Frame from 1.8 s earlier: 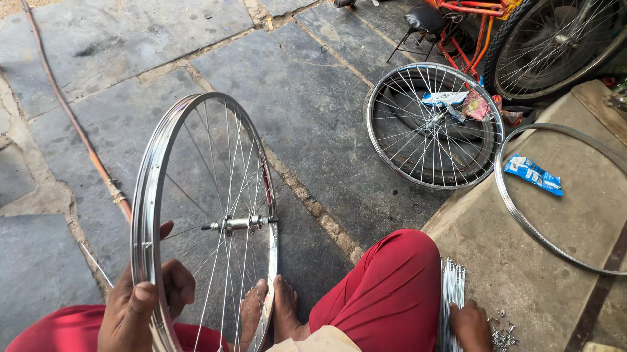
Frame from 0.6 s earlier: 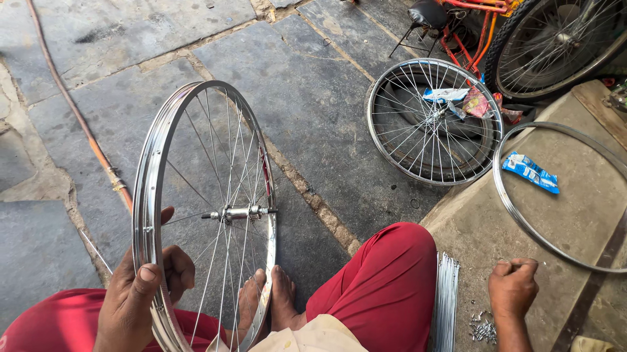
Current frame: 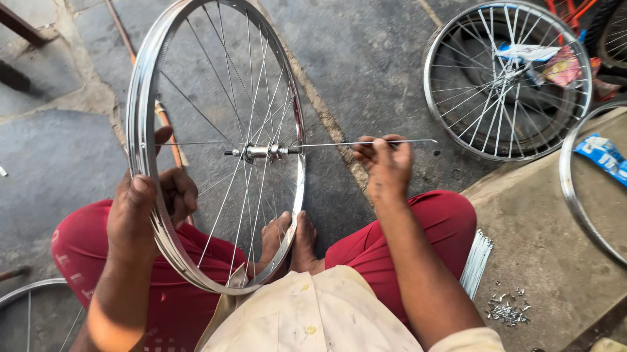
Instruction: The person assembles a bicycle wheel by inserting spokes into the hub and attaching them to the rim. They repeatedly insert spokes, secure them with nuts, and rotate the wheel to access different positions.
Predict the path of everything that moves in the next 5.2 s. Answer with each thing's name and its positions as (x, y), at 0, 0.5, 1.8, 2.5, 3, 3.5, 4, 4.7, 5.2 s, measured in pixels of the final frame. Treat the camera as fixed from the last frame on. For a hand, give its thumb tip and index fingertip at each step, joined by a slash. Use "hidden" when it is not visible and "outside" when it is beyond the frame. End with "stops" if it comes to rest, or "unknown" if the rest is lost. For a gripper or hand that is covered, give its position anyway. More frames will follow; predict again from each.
partly laced silver bicycle wheel: (227, 151) (220, 151) (220, 150) (243, 148) (246, 145) (262, 145) (256, 151) hidden hidden
thin steel spoke: (364, 143) (326, 141) (299, 144) (261, 145) (241, 135) (257, 144) hidden hidden hidden
left hand: (138, 180)/(168, 134) (123, 184)/(158, 137) (125, 181)/(160, 136) (242, 140)/(245, 141) (153, 123)/(194, 102) (243, 91)/(256, 114) (216, 255)/(249, 240) unknown
right hand: (381, 140)/(390, 138) (339, 139)/(346, 138) (327, 139)/(318, 140) (297, 148)/(292, 141) (286, 151)/(287, 144) (265, 143)/(277, 145) (271, 160)/(267, 150) (496, 314)/(501, 308) (481, 314)/(487, 312)

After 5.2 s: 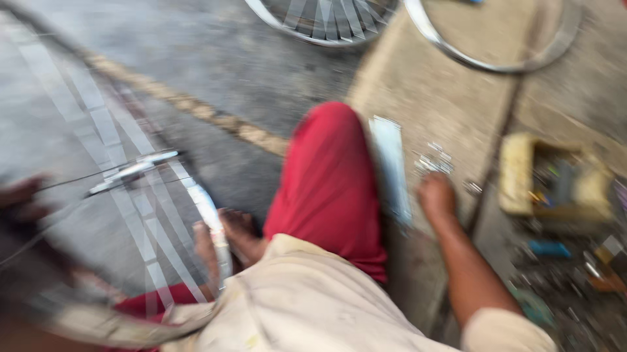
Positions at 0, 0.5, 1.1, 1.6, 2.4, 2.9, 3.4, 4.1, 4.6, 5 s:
partly laced silver bicycle wheel: hidden (46, 172) (92, 174) (83, 179) (76, 192) (81, 187) (106, 176) stops
small metal spoke nut: hidden hidden (132, 139) (40, 158) hidden hidden hidden hidden hidden hidden
right hand: (421, 181)/(425, 176) (388, 105)/(384, 98) (149, 134)/(138, 123) (47, 155)/(40, 138) (28, 179)/(8, 158) (48, 168)/(30, 149) (43, 180)/outside (52, 187)/(23, 156) (63, 157)/(10, 148) (65, 162)/(47, 142)

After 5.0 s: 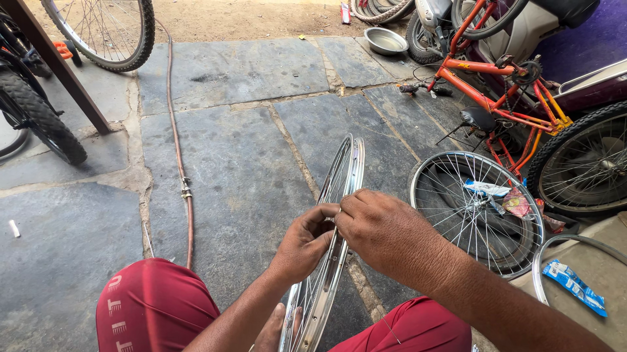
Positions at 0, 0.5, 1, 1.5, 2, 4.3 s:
partly laced silver bicycle wheel: (325, 246) (325, 249) (322, 249) (312, 246) (313, 232) (287, 238)
left hand: (338, 229)/(343, 220) (337, 228)/(343, 222) (330, 229)/(336, 223) (321, 224)/(322, 216) (311, 291)/(293, 257) (276, 226)/(288, 242)
right hand: (350, 236)/(351, 225) (346, 234)/(341, 219) (366, 223)/(371, 219) (323, 258)/(318, 257) (319, 248)/(316, 242) (514, 342)/(519, 344)

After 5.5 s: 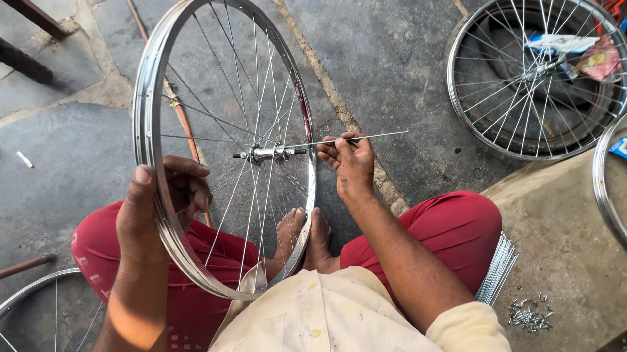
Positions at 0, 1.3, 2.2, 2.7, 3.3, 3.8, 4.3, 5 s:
partly laced silver bicycle wheel: (235, 151) (252, 150) (262, 149) (261, 151) (262, 151) (327, 145) (332, 148) (343, 156)
thin steel spoke: (343, 140) (272, 148) (230, 120) (249, 131) hidden hidden hidden hidden
left hand: (138, 171)/(199, 173) (234, 146)/(237, 148) (165, 96)/(227, 82) (230, 81)/(243, 99) (224, 244)/(250, 233) (272, 169)/(280, 150) unknown
right hand: (339, 139)/(343, 135) (307, 150)/(301, 143) (276, 151)/(277, 135) (264, 143)/(276, 149) (270, 156)/(276, 143) (522, 276)/(530, 273) (512, 299)/(512, 298) (414, 153)/(415, 140)

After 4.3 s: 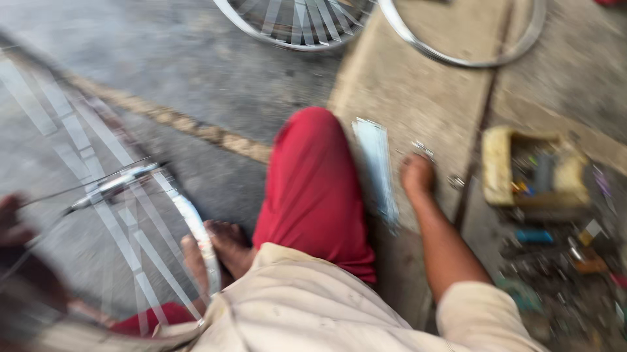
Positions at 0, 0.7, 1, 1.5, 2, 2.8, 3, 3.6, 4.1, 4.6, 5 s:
partly laced silver bicycle wheel: (84, 190) (61, 204) (47, 212) (48, 217) (78, 217) (88, 211) (91, 208) (83, 199) (79, 204) (79, 202) (83, 200)
small metal spoke nut: hidden (86, 157) outside hidden hidden hidden hidden hidden hidden hidden hidden
right hand: (405, 161)/(405, 160) (100, 153)/(70, 143) outside outside (15, 212)/outside outside outside outside outside outside (4, 207)/outside

